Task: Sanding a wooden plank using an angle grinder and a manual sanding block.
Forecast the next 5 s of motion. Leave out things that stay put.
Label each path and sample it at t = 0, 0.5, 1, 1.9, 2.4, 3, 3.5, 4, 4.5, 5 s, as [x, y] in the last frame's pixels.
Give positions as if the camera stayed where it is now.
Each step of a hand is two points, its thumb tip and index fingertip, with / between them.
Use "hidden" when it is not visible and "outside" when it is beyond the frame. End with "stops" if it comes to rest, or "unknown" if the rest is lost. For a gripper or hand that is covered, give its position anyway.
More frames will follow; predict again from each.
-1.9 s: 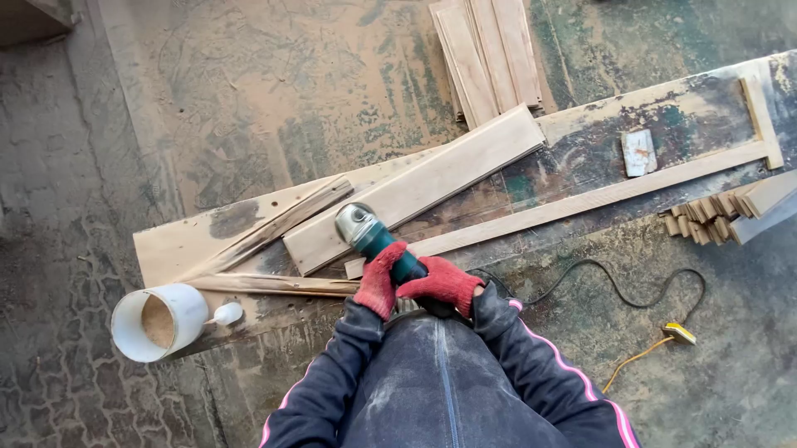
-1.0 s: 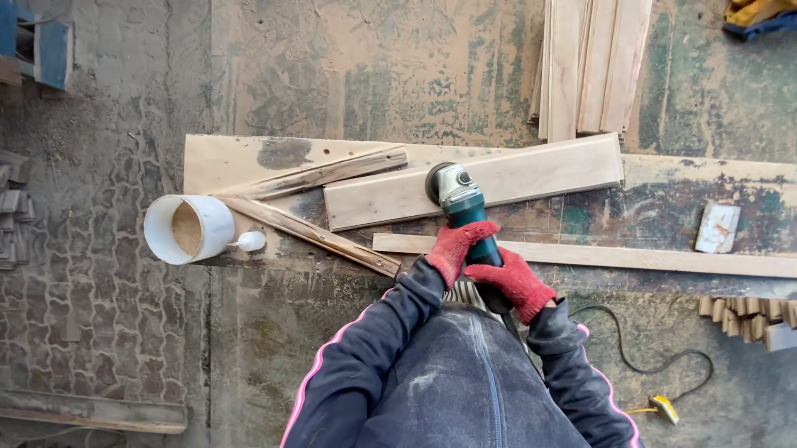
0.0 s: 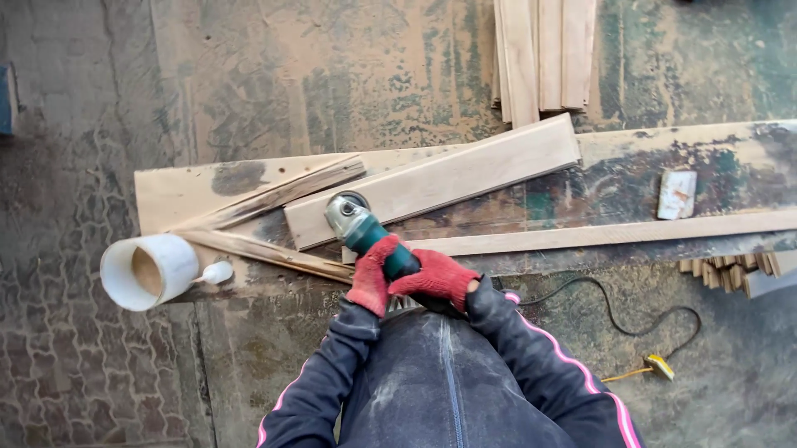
green angle grinder: [381, 246] [471, 210] [579, 214] outside outside [760, 207] [787, 189] [787, 200] stops
wide pale wooden plank: [436, 182] [436, 182] [436, 182] [436, 182] [436, 182] [436, 182] [430, 179] [456, 183] [524, 181] [560, 179]
small white sanding block: [676, 194] [676, 194] [676, 194] [676, 194] [676, 194] [676, 194] [676, 194] [672, 191] [664, 161] [541, 194]
left hand: [400, 236]/[396, 238] [496, 208]/[483, 202] [631, 249]/[602, 219] outside outside [548, 219]/[530, 215] [473, 160]/[446, 145] [501, 158]/[467, 143] [474, 174]/[442, 151] [505, 167]/[495, 142]
right hand: [385, 299]/[400, 279] [467, 260]/[477, 252] [537, 272]/[565, 260] outside outside [746, 236]/[766, 232] [795, 204]/outside [658, 205]/[669, 185] [649, 170]/[661, 143] [509, 214]/[526, 182]

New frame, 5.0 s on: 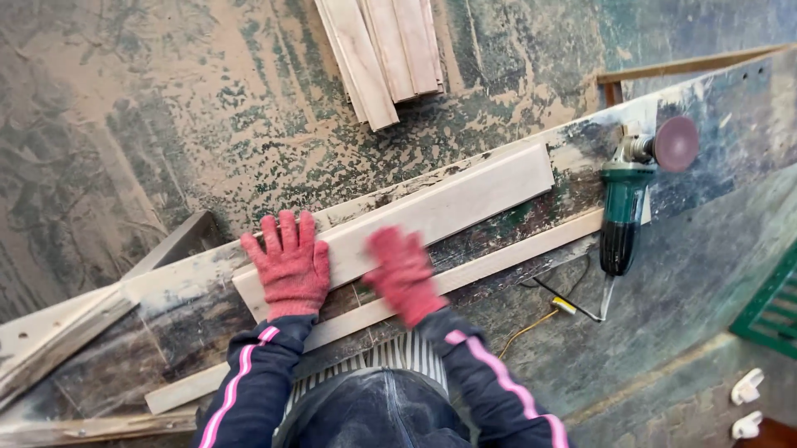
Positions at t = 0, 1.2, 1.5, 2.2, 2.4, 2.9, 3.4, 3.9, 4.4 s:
small white sanding block: [386, 244] [531, 187] [473, 221] [524, 199] [411, 241] [396, 248] [437, 225] [536, 171] [494, 159]
right hand: [355, 277]/[368, 233] [501, 199]/[522, 174] [451, 238]/[467, 202] [521, 220]/[522, 190] [387, 275]/[405, 233] [370, 285]/[383, 239] [421, 247]/[439, 212] [495, 182]/[535, 164] [468, 184]/[474, 160]

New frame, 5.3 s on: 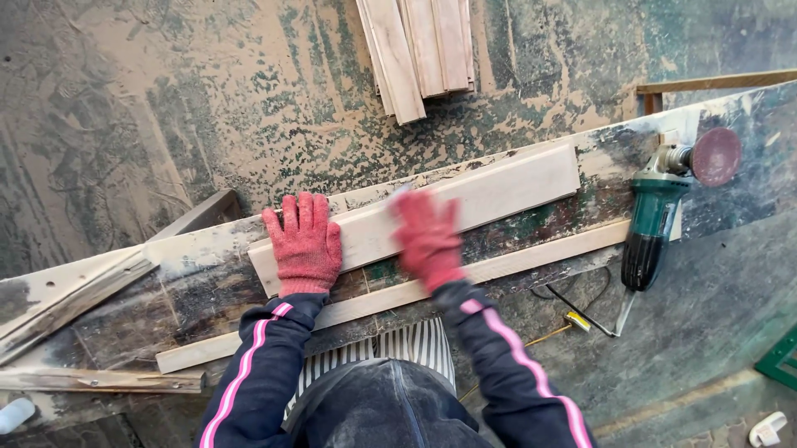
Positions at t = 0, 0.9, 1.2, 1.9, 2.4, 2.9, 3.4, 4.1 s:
wide pale wooden plank: [417, 215] [412, 211] [410, 217] [425, 232] [426, 225] [433, 221] [428, 221] [426, 222]
small white sanding block: [405, 203] [355, 231] [558, 175] [598, 197] [571, 167] [575, 196] [578, 199] [578, 235]
left hand: [336, 221]/[321, 194] [334, 220]/[319, 192] [336, 223]/[322, 195] [412, 206]/[392, 176] [472, 195]/[454, 167] stops
right hand: [397, 229]/[398, 192] [359, 254]/[355, 224] [523, 196]/[538, 175] [602, 193]/[604, 184] [561, 180]/[565, 171] [568, 206]/[568, 198] [571, 206]/[571, 213] [579, 245]/[582, 247]

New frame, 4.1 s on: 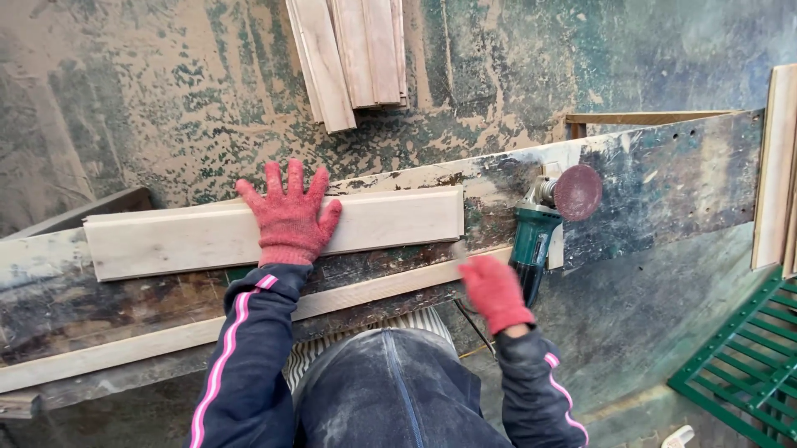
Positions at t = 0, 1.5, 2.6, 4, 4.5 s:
wide pale wooden plank: [278, 233] [277, 245] [291, 240] [276, 257] [73, 426]
small white sanding block: [462, 255] [475, 230] [348, 219] [475, 210] [400, 214]
left hand: [336, 203]/[322, 174] [333, 207]/[308, 173] [137, 287]/[118, 250] outside/[34, 285] outside
right hand: [459, 266]/[467, 268] [465, 241]/[473, 230] [333, 241]/[354, 213] [457, 221]/[470, 211] [401, 226]/[405, 218]

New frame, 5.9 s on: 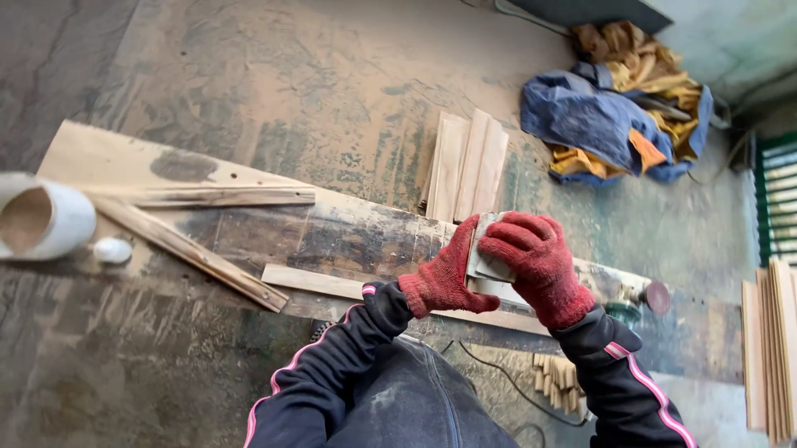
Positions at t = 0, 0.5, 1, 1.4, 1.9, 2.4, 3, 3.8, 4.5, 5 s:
wide pale wooden plank: [504, 274] [525, 277] [519, 281] [508, 277] [517, 279] [515, 272] [524, 273] [556, 280] [536, 271] [521, 267]
small white sanding block: [493, 249] [502, 253] [505, 261] [501, 269] [503, 253] [503, 262] [502, 253] [484, 256] [522, 257] [526, 259]
left hand: [500, 299]/[484, 209] [508, 298]/[491, 219] [523, 302]/[495, 208] [510, 293]/[497, 220] [518, 310]/[496, 217] [508, 287]/[503, 219] [525, 305]/[514, 222] [455, 216]/[477, 222] [415, 216]/[451, 220] [399, 218]/[433, 217]
right hand: [484, 243]/[479, 248] [501, 244]/[491, 255] [500, 254]/[493, 262] [498, 267]/[490, 273] [500, 246]/[489, 253] [497, 256]/[492, 263] [514, 242]/[497, 247] [476, 290]/[483, 254] [496, 273]/[507, 249] [500, 269]/[514, 250]

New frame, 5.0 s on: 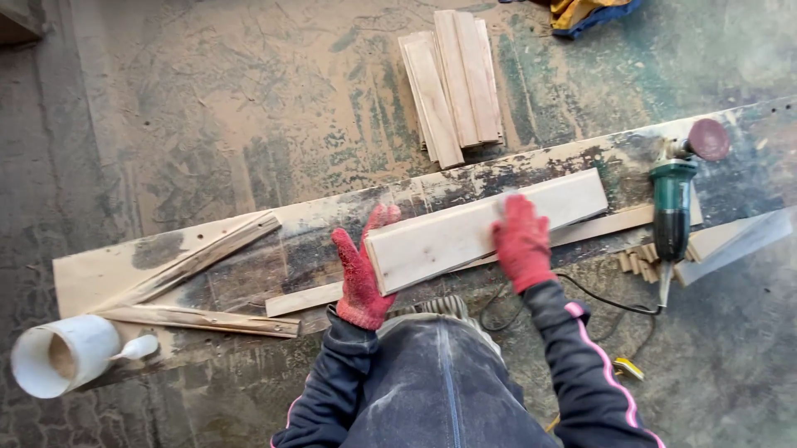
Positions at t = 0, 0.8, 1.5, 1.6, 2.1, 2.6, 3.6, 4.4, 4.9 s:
small white sanding block: [511, 204] [457, 214] [516, 223] [437, 247] [380, 261] [418, 252] [368, 255] [482, 234] [434, 252]
left hand: [333, 234]/[380, 210] [333, 229]/[373, 210] [329, 216]/[372, 204] [336, 214]/[377, 204] [328, 213]/[374, 198] [324, 214]/[371, 195] [329, 252]/[360, 226] [335, 222]/[372, 205] [334, 217]/[369, 199]
right hand: [483, 227]/[496, 198] [444, 249]/[452, 208] [486, 257]/[500, 220] [425, 295]/[436, 242] [382, 312]/[381, 255] [412, 296]/[419, 243] [368, 316]/[370, 247] [458, 267]/[469, 229] [427, 298]/[435, 245]

